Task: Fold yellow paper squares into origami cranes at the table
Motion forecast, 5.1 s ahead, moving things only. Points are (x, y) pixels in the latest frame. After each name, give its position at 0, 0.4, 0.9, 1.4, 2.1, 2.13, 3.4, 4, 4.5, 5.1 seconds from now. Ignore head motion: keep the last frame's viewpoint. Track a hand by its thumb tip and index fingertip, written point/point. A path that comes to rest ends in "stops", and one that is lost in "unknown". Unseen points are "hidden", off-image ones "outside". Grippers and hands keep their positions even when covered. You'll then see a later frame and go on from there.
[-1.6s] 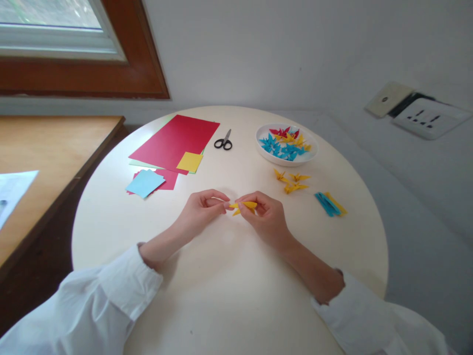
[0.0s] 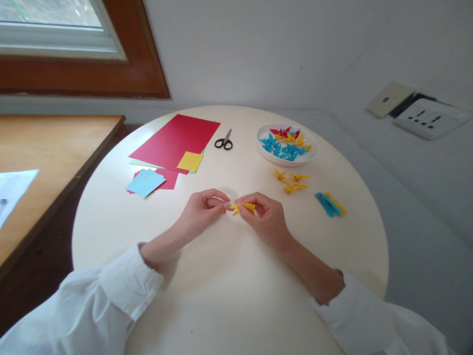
yellow folded origami paper: (242, 208) (242, 207) (242, 207) (243, 207) (243, 208) (243, 208) (241, 207) (236, 201) stops
left hand: (234, 205)/(229, 204) (230, 204)/(227, 201) (232, 205)/(229, 214) (232, 205)/(228, 214) (235, 207)/(234, 217) (235, 207)/(234, 217) (236, 207)/(233, 216) (234, 203)/(228, 214) (234, 205)/(232, 212) (231, 204)/(230, 210)

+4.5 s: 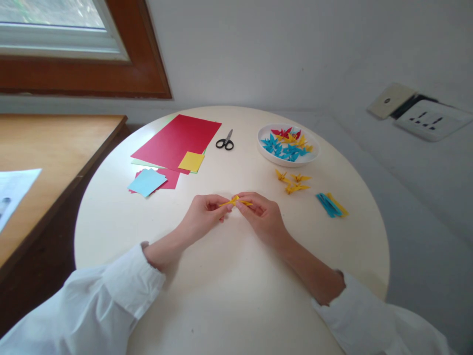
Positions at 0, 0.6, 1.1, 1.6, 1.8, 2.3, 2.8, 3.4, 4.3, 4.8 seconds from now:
left hand: (235, 205)/(233, 212) (232, 205)/(231, 211) (232, 206)/(234, 210) (237, 206)/(237, 209) (237, 205)/(236, 211) (234, 207)/(234, 215) (235, 207)/(235, 215) (234, 208)/(240, 212) (238, 208)/(233, 203) (231, 207)/(231, 202)

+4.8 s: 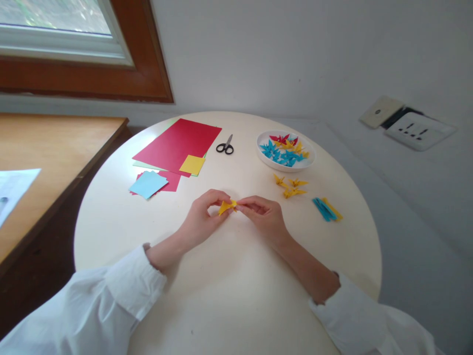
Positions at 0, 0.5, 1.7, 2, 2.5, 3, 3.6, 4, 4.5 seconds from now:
right hand: (236, 208)/(236, 205) (237, 209)/(236, 208) (234, 209)/(237, 213) (234, 210)/(237, 213) (234, 209)/(237, 199) (237, 204)/(236, 194) (236, 207)/(237, 196) (237, 207)/(240, 194) (237, 206)/(240, 193)

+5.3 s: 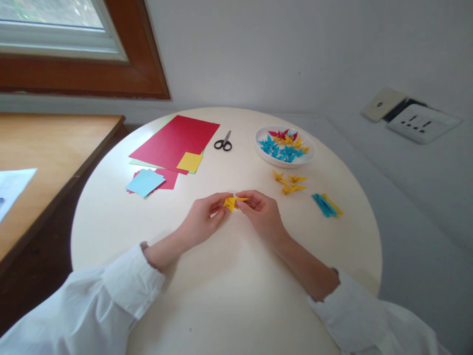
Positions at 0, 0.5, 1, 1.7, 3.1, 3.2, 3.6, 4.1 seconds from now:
left hand: (227, 209)/(235, 197) (226, 210)/(234, 197) (230, 210)/(232, 195) (230, 202)/(235, 198) (227, 202)/(232, 200) (227, 202)/(232, 201) (227, 195)/(234, 196) (225, 195)/(226, 187)
right hand: (235, 202)/(235, 197) (232, 205)/(235, 194) (232, 205)/(235, 194) (235, 202)/(236, 191) (240, 195)/(239, 189) (240, 195)/(239, 189) (243, 194)/(242, 188) (246, 191)/(245, 187)

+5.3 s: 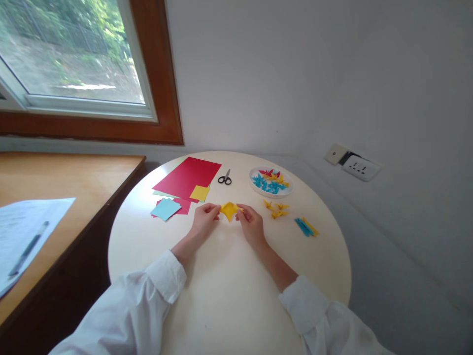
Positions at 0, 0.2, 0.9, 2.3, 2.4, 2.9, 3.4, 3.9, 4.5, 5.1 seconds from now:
yellow folded origami paper: (230, 210) (226, 211) (229, 214) (230, 215) (231, 217) (231, 219) (231, 222) (231, 224) stops
left hand: (222, 206)/(220, 211) (220, 207)/(217, 213) (220, 209)/(221, 208) (221, 211)/(221, 213) (222, 212)/(222, 214) (222, 215)/(224, 215) (224, 217)/(226, 216) (225, 219)/(226, 213) (227, 222)/(228, 217) (228, 220)/(227, 218)
right hand: (238, 211)/(236, 206) (237, 214)/(235, 207) (237, 217)/(236, 214) (240, 215)/(239, 213) (239, 215)/(238, 214) (238, 217)/(236, 215) (237, 217)/(235, 214) (234, 219)/(232, 216) stops

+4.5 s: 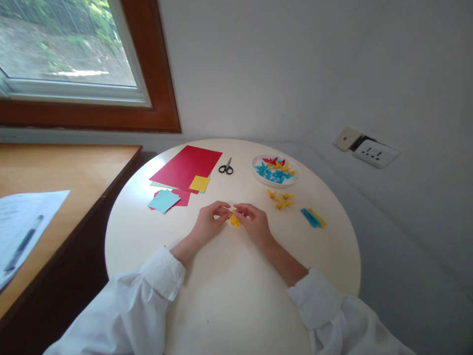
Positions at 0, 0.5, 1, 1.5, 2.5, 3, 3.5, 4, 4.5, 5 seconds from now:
yellow folded origami paper: (234, 219) (234, 218) (233, 219) (232, 221) (227, 215) (229, 214) (234, 207) stops

